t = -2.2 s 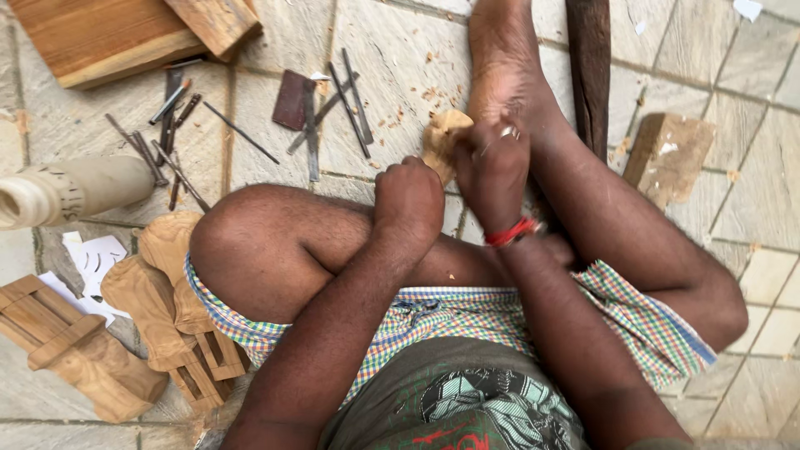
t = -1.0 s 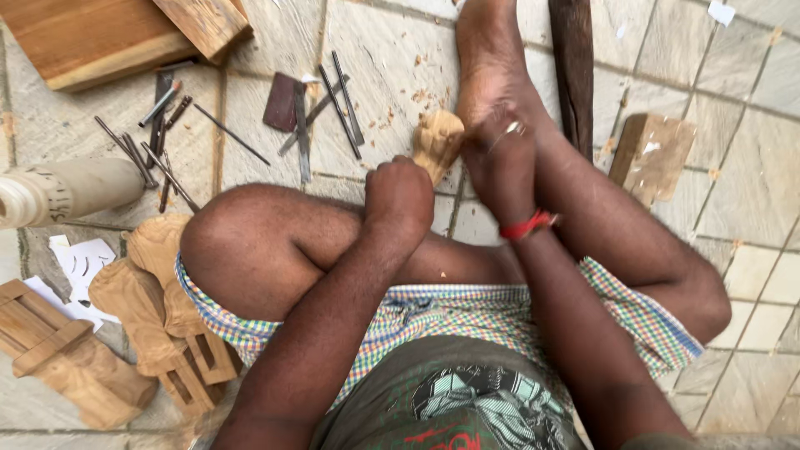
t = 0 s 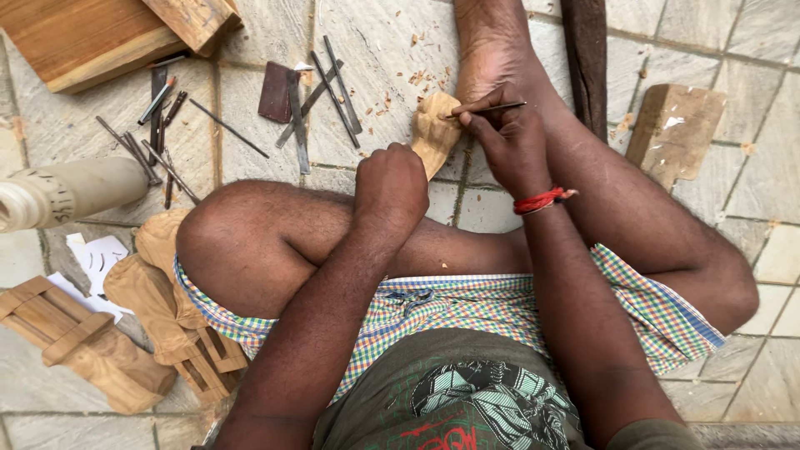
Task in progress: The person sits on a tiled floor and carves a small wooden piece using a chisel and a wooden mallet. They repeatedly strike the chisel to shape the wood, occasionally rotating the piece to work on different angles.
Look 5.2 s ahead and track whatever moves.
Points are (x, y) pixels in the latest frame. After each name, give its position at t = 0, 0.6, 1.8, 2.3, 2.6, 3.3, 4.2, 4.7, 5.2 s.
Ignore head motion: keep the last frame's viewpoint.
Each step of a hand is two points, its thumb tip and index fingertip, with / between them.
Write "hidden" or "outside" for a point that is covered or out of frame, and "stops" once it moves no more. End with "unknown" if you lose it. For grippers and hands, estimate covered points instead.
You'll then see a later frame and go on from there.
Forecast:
carved wooden paw-shaped leg: (432, 135) (433, 133) (433, 135) (429, 133) (429, 129) (430, 130) (441, 109) (532, 80) (422, 17)
thin metal chisel: (488, 109) (473, 103) (484, 101) (465, 142) (467, 136) (476, 123) (633, 187) hidden hidden
left hand: (409, 181)/(402, 169) (406, 178)/(403, 170) (406, 187)/(398, 176) (404, 184)/(399, 175) (403, 180)/(401, 174) (405, 180)/(401, 171) (411, 150)/(412, 104) (517, 140)/(601, 130) outside
right hand: (463, 114)/(462, 112) (461, 109)/(464, 107) (468, 98)/(479, 102) (452, 113)/(465, 115) (455, 118)/(462, 113) (465, 122)/(473, 117) (634, 172)/(612, 151) (603, 207)/(565, 179) (527, 135)/(534, 106)

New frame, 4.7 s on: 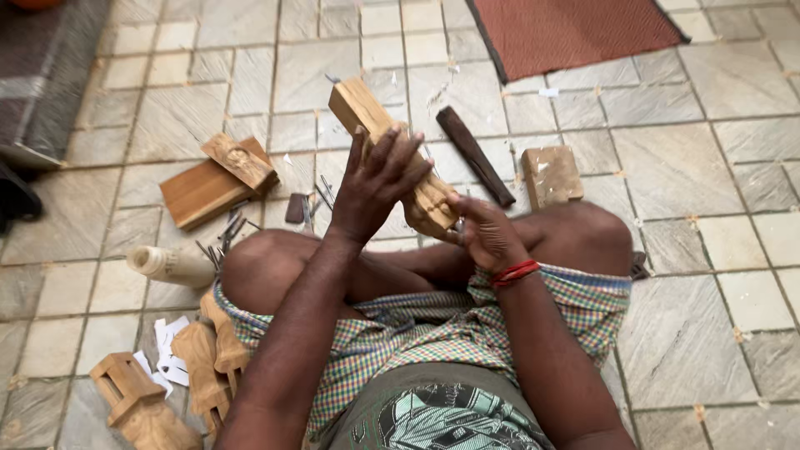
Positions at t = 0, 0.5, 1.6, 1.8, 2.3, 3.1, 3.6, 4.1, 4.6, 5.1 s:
carved wooden paw-shaped leg: (394, 156) (379, 173) (382, 163) (381, 158) (415, 167) (382, 165) (378, 164) (381, 165) (385, 168) (396, 168)
thin metal chisel: hidden hidden hidden (433, 188) (459, 180) (463, 209) (451, 210) (453, 202) (452, 202) (453, 194)
left hand: (406, 186)/(428, 165) (374, 160)/(362, 161) (359, 175)/(394, 150) (379, 180)/(400, 168) (415, 187)/(434, 165) (397, 178)/(394, 167) (391, 178)/(391, 165) (391, 176)/(393, 167) (396, 179)/(397, 170) (402, 179)/(408, 173)
right hand: (455, 200)/(443, 201) (444, 205)/(447, 194) (443, 184)/(437, 191) (438, 191)/(438, 189) (447, 175)/(427, 170) (457, 207)/(447, 202) (438, 211)/(437, 203) (439, 206)/(441, 201) stops

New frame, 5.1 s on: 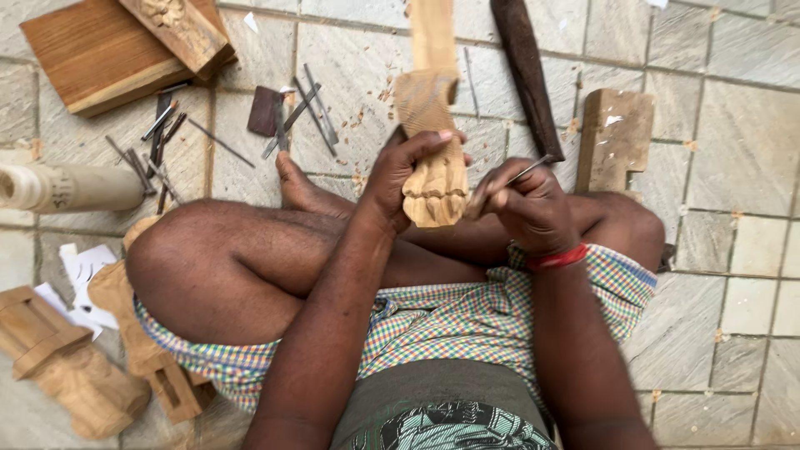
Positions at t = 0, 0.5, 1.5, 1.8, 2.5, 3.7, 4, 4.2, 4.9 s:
carved wooden paw-shaped leg: (430, 115) (409, 115) (384, 111) (395, 115) (385, 118) (375, 115) (382, 119) (385, 120) (396, 125)
thin metal chisel: (515, 177) (503, 184) (490, 206) (478, 213) (490, 222) (481, 193) (480, 183) (483, 184) (478, 197)
left hand: (441, 137)/(442, 124) (427, 135)/(417, 115) (415, 130)/(387, 108) (418, 134)/(393, 109) (413, 130)/(393, 111) (410, 132)/(368, 110) (419, 137)/(378, 113) (419, 136)/(382, 115) (419, 137)/(397, 116)
right hand: (499, 194)/(494, 187) (484, 189)/(485, 184) (461, 192)/(474, 196) (454, 207)/(466, 206) (455, 213)/(467, 212) (455, 186)/(475, 192) (448, 184)/(472, 186) (445, 189)/(469, 190) (451, 197)/(470, 192)

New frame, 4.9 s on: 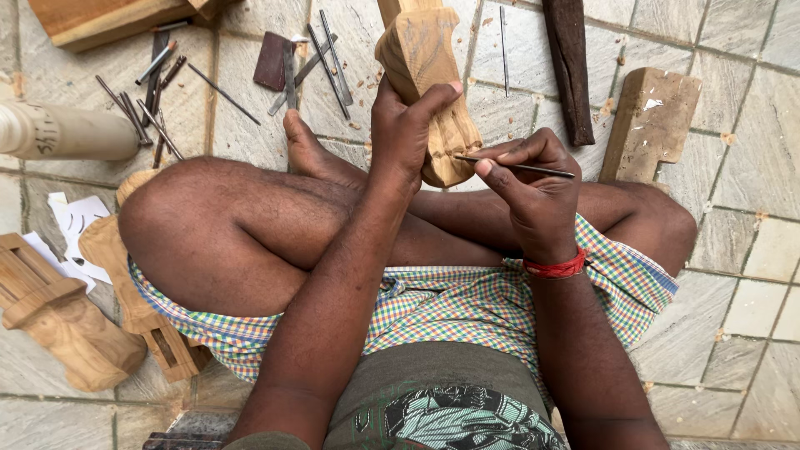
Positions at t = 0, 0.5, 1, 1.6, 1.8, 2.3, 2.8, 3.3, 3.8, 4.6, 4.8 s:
carved wooden paw-shaped leg: (426, 72) (429, 76) (432, 84) (449, 87) (449, 93) (449, 93) (453, 99) (416, 118) (403, 127) (444, 181) (444, 181)
thin metal chisel: (514, 166) (507, 166) (489, 165) (542, 121) (564, 112) (561, 123) (618, 121) (696, 118) outside (499, 86) (450, 82)
left hand: (453, 90)/(427, 62) (455, 93)/(432, 68) (456, 106)/(441, 86) (472, 110)/(430, 83) (338, 208)/(346, 168) (162, 292)/(146, 292) (419, 119)/(471, 85) (431, 134)/(428, 99) (433, 149)/(369, 138) (476, 132)/(480, 98) (442, 114)/(442, 105)
right hand: (483, 165)/(506, 160) (480, 164)/(500, 164) (465, 170)/(479, 166) (540, 96)/(519, 86) (563, 94)/(540, 87) (581, 103)/(534, 102) (436, 178)/(473, 141) (648, 98)/(656, 64) outside (512, 108)/(514, 96) (542, 86)/(575, 46)

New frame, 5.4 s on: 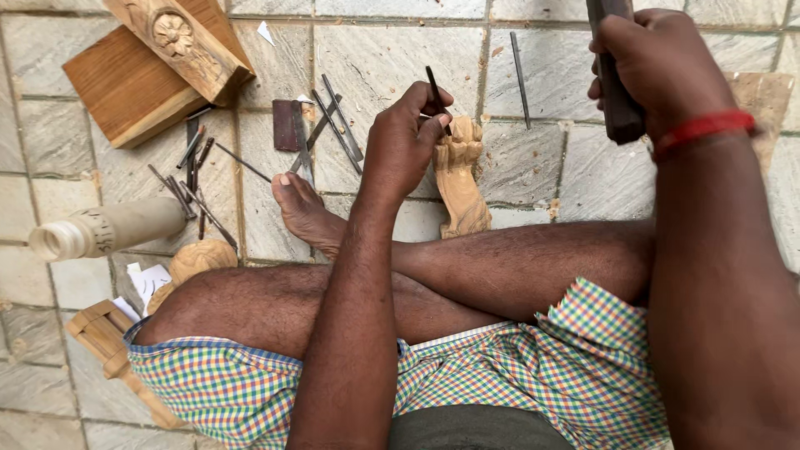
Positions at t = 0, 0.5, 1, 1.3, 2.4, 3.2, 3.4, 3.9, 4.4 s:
thin metal chisel: (439, 101) (467, 91) (475, 103) (478, 108) (481, 120) (412, 149) (415, 149) hidden hidden
dark wooden mallet stick: (615, 56) (559, 128) (535, 116) (528, 118) (562, 93) (637, 124) (632, 135) (511, 223) (517, 236)
left hand: (447, 117)/(446, 104) (462, 110)/(466, 107) (467, 115)/(472, 117) (465, 117)/(475, 119) (462, 128)/(474, 121) (426, 144)/(427, 127) (428, 143)/(429, 126) (438, 145)/(432, 132) (437, 141)/(418, 121)
right hand: (603, 40)/(600, 39) (572, 186)/(596, 90) (537, 180)/(573, 80) (527, 180)/(568, 83) (548, 170)/(589, 73) (568, 147)/(631, 53) (562, 157)/(621, 57) (541, 202)/(525, 149) (528, 201)/(513, 154)

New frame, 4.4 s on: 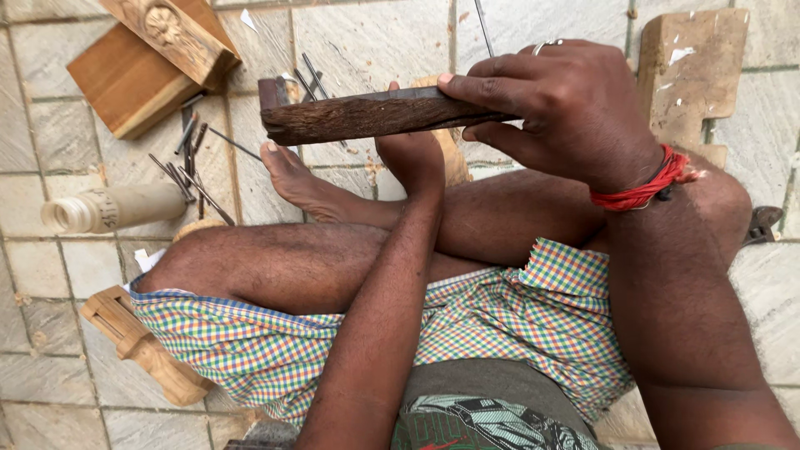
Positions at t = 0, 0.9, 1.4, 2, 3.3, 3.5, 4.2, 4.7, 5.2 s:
thin metal chisel: hidden (403, 79) (408, 65) (400, 64) (440, 45) (435, 45) (413, 82) (422, 92) (430, 135)
dark wooden mallet stick: (400, 111) (438, 41) (474, 25) (529, 23) (509, 32) (544, 24) (571, 21) stops
left hand: (411, 103)/(394, 86) (417, 83)/(408, 91) (415, 76)/(406, 61) (416, 69)/(409, 58) (437, 67)/(448, 40) (436, 66)/(440, 51) (429, 95)/(426, 81) (438, 90)/(433, 88) (436, 125)/(435, 133)
right hand: (471, 130)/(446, 81) (512, 95)/(523, 28) (500, 71)/(510, 10) (538, 59)/(550, 7) (529, 46)/(545, 41) (542, 39)/(559, 31) (564, 36)/(591, 24) (565, 44)/(590, 30) (564, 44)/(581, 11)

